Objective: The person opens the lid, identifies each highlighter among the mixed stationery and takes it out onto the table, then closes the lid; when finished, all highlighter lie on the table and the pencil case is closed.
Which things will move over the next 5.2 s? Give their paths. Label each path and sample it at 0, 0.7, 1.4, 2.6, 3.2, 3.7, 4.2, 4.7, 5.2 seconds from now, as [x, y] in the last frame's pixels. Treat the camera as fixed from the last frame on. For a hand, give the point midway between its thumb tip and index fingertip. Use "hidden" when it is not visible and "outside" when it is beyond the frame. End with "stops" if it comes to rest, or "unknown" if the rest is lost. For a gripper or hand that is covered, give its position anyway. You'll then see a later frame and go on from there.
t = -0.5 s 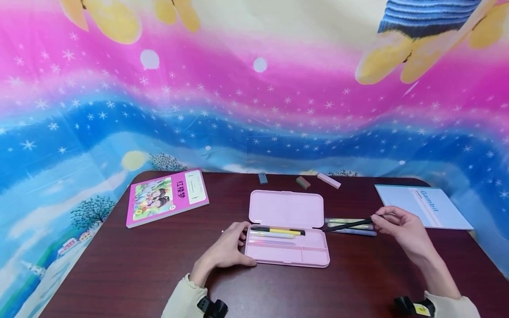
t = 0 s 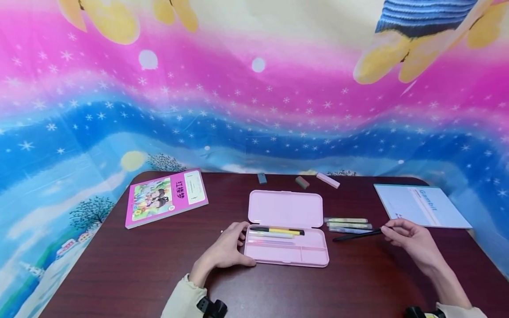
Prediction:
right hand: [377, 228] [370, 238] [371, 235] [326, 214] [287, 219] [282, 232] [285, 244] stops

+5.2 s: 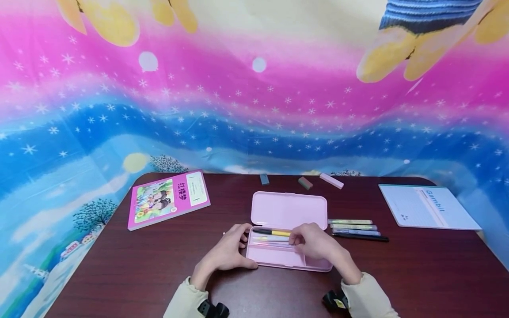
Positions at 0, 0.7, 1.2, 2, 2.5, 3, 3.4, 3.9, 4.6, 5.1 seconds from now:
pink highlighter: [275, 243] [277, 240] [276, 241] [283, 231] [300, 214] [329, 217] [355, 232] [366, 241] stops
right hand: [291, 246] [289, 242] [289, 241] [294, 221] [314, 208] [345, 213] [372, 228] [386, 240] [384, 247] [383, 245]

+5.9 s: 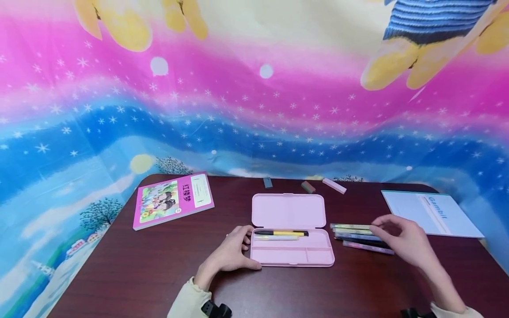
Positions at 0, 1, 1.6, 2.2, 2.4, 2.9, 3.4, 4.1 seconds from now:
pale yellow highlighter: [276, 238] [276, 238] [276, 238] [277, 237] [277, 238] [283, 235] [287, 225] [309, 211]
right hand: [365, 226] [290, 223] [290, 235] [289, 238] [290, 237] [294, 231] [300, 220] [329, 210]

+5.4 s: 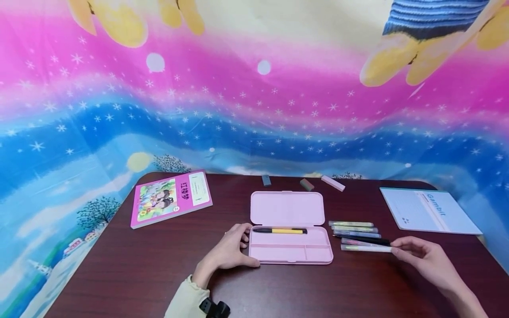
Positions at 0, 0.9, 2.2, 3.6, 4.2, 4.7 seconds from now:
right hand: [386, 247] [385, 247] [372, 234] [299, 231] [296, 237] [296, 238]

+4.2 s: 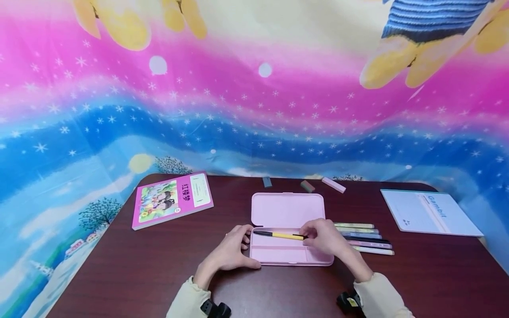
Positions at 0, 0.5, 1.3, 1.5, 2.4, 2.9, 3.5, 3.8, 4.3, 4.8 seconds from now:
yellow and black pen: [281, 235] [280, 236] [281, 237] [280, 236] [295, 219] [319, 227] [356, 243] [368, 252] [366, 256] [368, 256]
right hand: [297, 238] [297, 239] [299, 239] [298, 235] [316, 213] [341, 222] [384, 240] [393, 247] [389, 253] [390, 254]

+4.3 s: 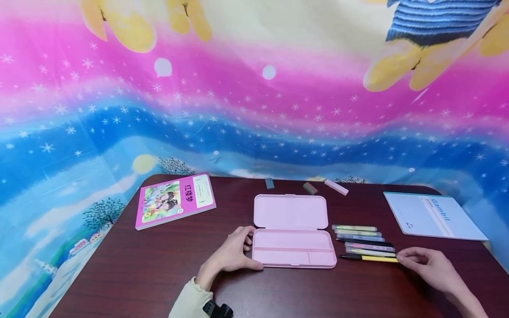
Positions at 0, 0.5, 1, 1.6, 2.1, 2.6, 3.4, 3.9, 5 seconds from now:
pink pencil case: [292, 231] [292, 232] [292, 232] [292, 232] [292, 232] [292, 231] [294, 241] [293, 244] [290, 241]
right hand: [392, 256] [393, 257] [393, 237] [341, 213] [325, 207] [323, 208] [331, 217] [328, 236] [317, 243]

